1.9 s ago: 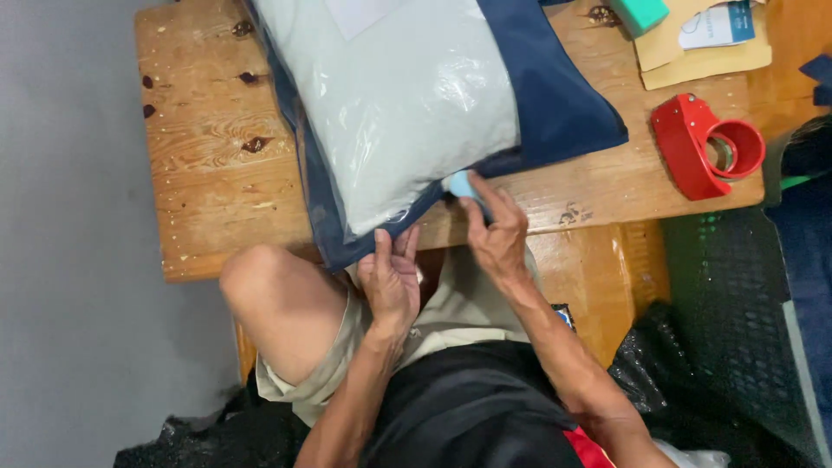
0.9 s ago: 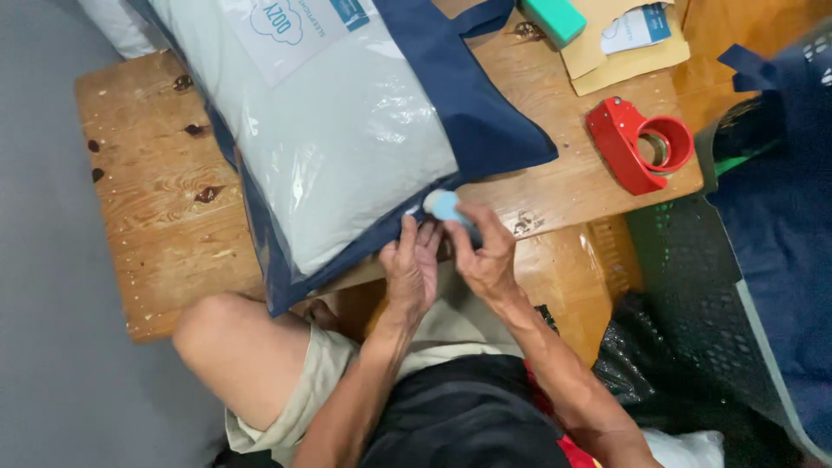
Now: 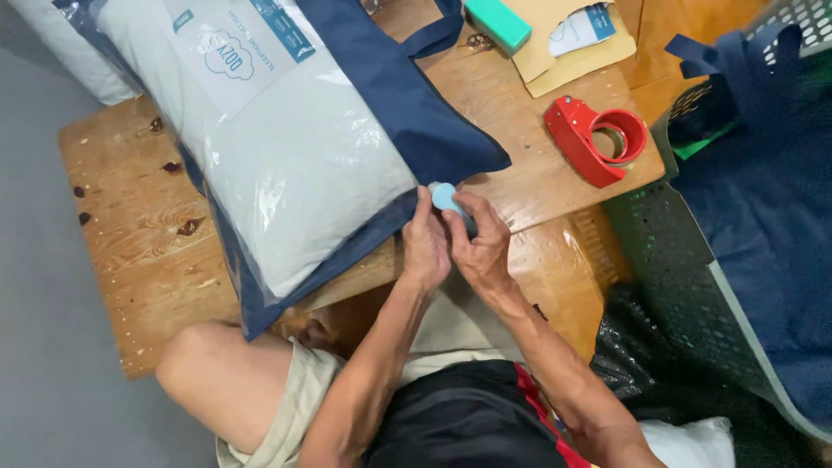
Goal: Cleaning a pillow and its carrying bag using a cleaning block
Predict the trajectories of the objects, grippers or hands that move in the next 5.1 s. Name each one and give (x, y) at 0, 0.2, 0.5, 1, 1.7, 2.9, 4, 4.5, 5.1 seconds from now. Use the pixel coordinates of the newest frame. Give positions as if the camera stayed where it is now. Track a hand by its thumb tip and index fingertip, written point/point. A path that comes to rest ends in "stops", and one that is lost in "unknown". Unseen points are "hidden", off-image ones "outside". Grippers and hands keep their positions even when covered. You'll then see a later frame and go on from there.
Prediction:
pillow in navy and clear carrying bag: (286, 127) (281, 123) (283, 122) (279, 125) (231, 134) (250, 137) (255, 143) stops
small light blue cleaning brush: (447, 200) (510, 165) (505, 167) (517, 162) (409, 121) (261, 221) (258, 270) (262, 270) (268, 294)
left hand: (425, 190)/(438, 185) (428, 182)/(445, 177) (457, 171)/(473, 172) (410, 210)/(426, 221) (182, 310)/(206, 289) (256, 260)/(243, 256) (193, 258)/(249, 235) (251, 235)/(253, 231) (243, 231)/(245, 228)
right hand: (446, 210)/(454, 197) (504, 179)/(513, 166) (505, 175)/(515, 163) (519, 172)/(528, 160) (413, 128)/(427, 99) (275, 233)/(260, 208) (266, 276)/(250, 261) (269, 277)/(273, 270) (275, 299)/(276, 293)

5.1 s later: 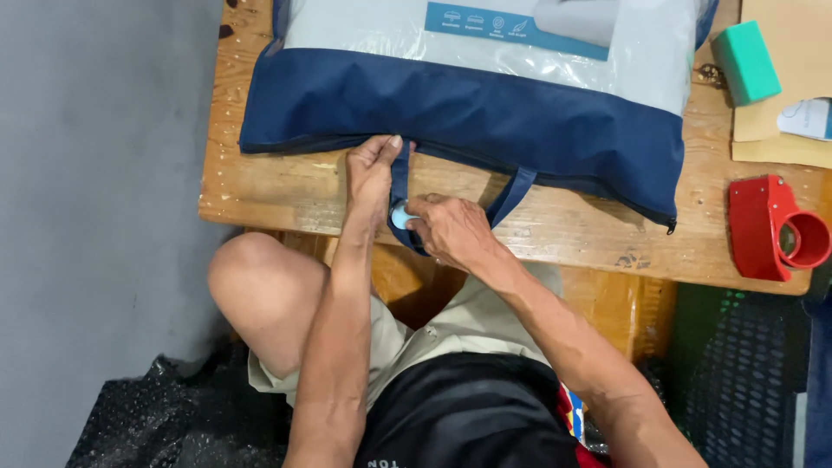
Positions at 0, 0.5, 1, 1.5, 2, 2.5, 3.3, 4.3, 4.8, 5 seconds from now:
pillow in navy and clear carrying bag: (474, 65) (475, 66) (478, 74) (493, 80) (492, 76) (496, 74) (493, 81) (488, 88) stops
small light blue cleaning brush: (404, 216) (410, 237) (465, 208) (445, 235) (455, 231) (462, 236) (488, 252) (459, 241) (478, 236) (483, 254)
left hand: (405, 139)/(408, 138) (398, 157)/(405, 158) (407, 170)/(408, 177) (419, 186)/(419, 188) (411, 169)/(429, 174) (444, 212)/(462, 205) (406, 227)/(424, 208) (410, 249)/(360, 225) (440, 251)/(450, 246) (443, 270)/(447, 245)
right hand: (409, 223)/(412, 219) (419, 241)/(420, 239) (469, 222)/(477, 191) (443, 251)/(454, 238) (461, 247)/(469, 234) (465, 249)/(471, 234) (491, 267)/(500, 257) (465, 253)/(467, 254) (483, 239)/(481, 247) (489, 267)/(491, 261)

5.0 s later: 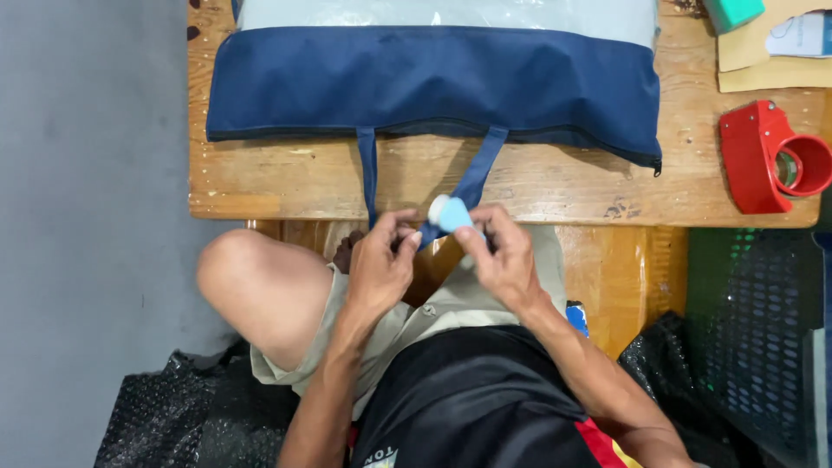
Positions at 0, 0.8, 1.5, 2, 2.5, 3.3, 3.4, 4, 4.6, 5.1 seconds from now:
pillow in navy and clear carrying bag: (439, 49) (430, 48) (434, 50) (436, 44) (437, 36) outside outside outside outside (428, 14)
small light blue cleaning brush: (454, 216) (472, 191) (485, 164) (512, 126) (536, 113) (517, 54) (473, 2) (495, 104) outside (504, 138)
left hand: (418, 237)/(420, 212) (414, 253)/(406, 248) (423, 263)/(415, 259) (426, 267)/(418, 262) (442, 281)/(433, 255) outside outside outside outside outside
right hand: (461, 228)/(463, 222) (476, 206)/(488, 201) (489, 183)/(503, 173) (510, 140)/(527, 141) (536, 123)/(548, 120) (526, 69)/(528, 41) (486, 15)/outside (504, 115)/(499, 98) outside (515, 146)/(511, 129)

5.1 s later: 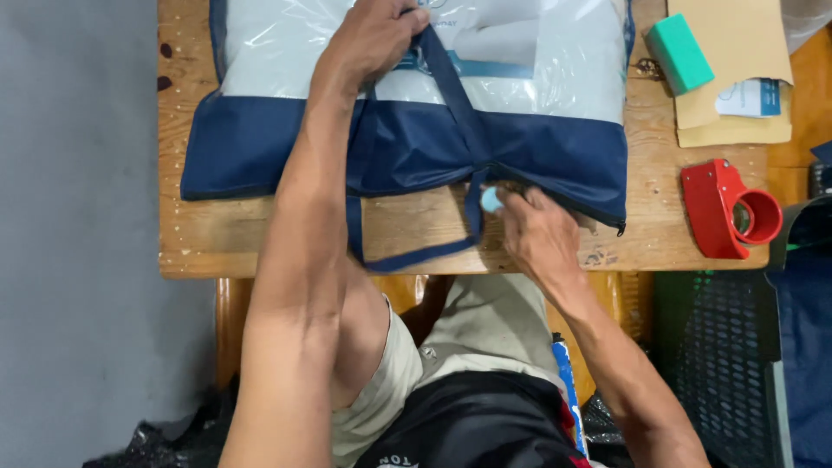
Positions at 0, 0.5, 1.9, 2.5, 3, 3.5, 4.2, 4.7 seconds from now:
pillow in navy and clear carrying bag: (416, 81) (412, 73) (409, 66) (411, 49) (408, 50) (411, 49) (409, 47) (411, 40)
small light blue cleaning brush: (493, 199) (445, 73) (450, 73) (418, 41) (355, 21) (424, 52) (401, 62) (526, 58)
left hand: (424, 20)/outside (422, 4)/(401, 25) (424, 6)/(393, 24) (371, 17)/(366, 17) (332, 24)/(346, 18) (323, 16)/(325, 5) (323, 17)/(320, 6) (360, 9)/(362, 22)
right hand: (504, 207)/(498, 190) (454, 82)/(453, 65) (459, 82)/(456, 64) (429, 53)/(427, 29) (357, 20)/(366, 25) (431, 60)/(431, 43) (409, 68)/(414, 62) (533, 71)/(551, 29)

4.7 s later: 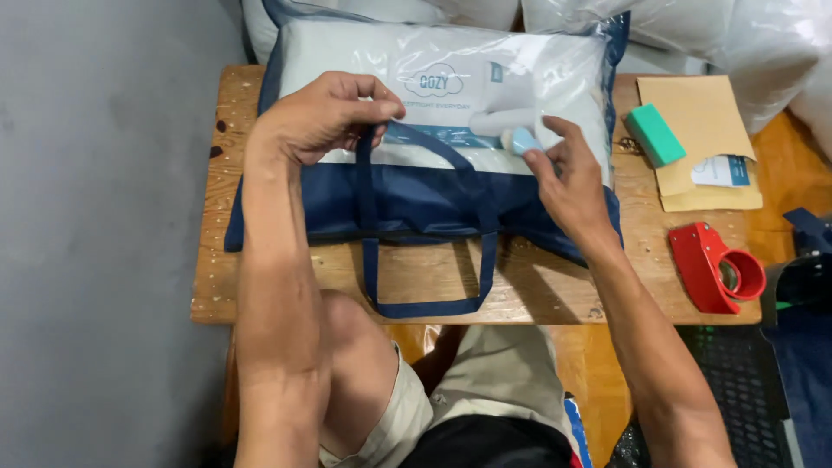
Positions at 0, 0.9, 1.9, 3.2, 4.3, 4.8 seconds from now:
pillow in navy and clear carrying bag: (435, 130) (439, 129) (436, 131) (435, 125) (445, 135) (444, 149)
small light blue cleaning brush: (525, 142) (485, 107) hidden (539, 83) (543, 177) (493, 262)
left hand: (399, 109)/(398, 117) (438, 19)/(495, 84) (433, 46)/(492, 80) (489, 81)/(490, 87) (511, 204)/(483, 156) (506, 205)/(484, 158)
right hand: (531, 151)/(544, 121) (487, 121)/(493, 105) (397, 226)/(399, 229) (541, 91)/(549, 75) (529, 188)/(556, 166) (486, 272)/(489, 269)

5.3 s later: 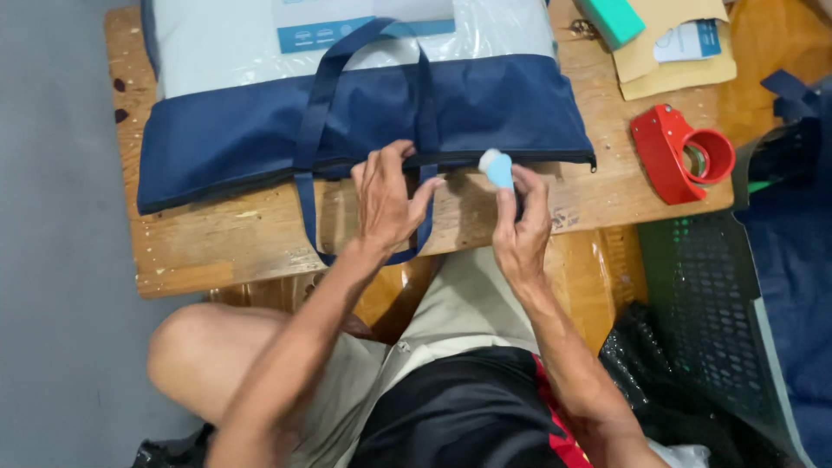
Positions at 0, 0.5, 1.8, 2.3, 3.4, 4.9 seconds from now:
pillow in navy and clear carrying bag: (361, 72) (366, 67) (348, 72) (352, 75) (353, 65) (381, 104)
small light blue cleaning brush: (499, 170) (497, 161) (329, 152) (417, 150) (483, 184) (394, 268)
left hand: (439, 182)/(412, 147) (403, 174)/(389, 172) (284, 73)/(299, 87) (289, 54)/(307, 95) (226, 213)/(196, 191) (374, 241)/(377, 259)
right hand: (505, 188)/(515, 166) (500, 179)/(512, 158) (369, 172)/(334, 150) (433, 159)/(438, 155) (489, 193)/(494, 177) (399, 281)/(396, 265)

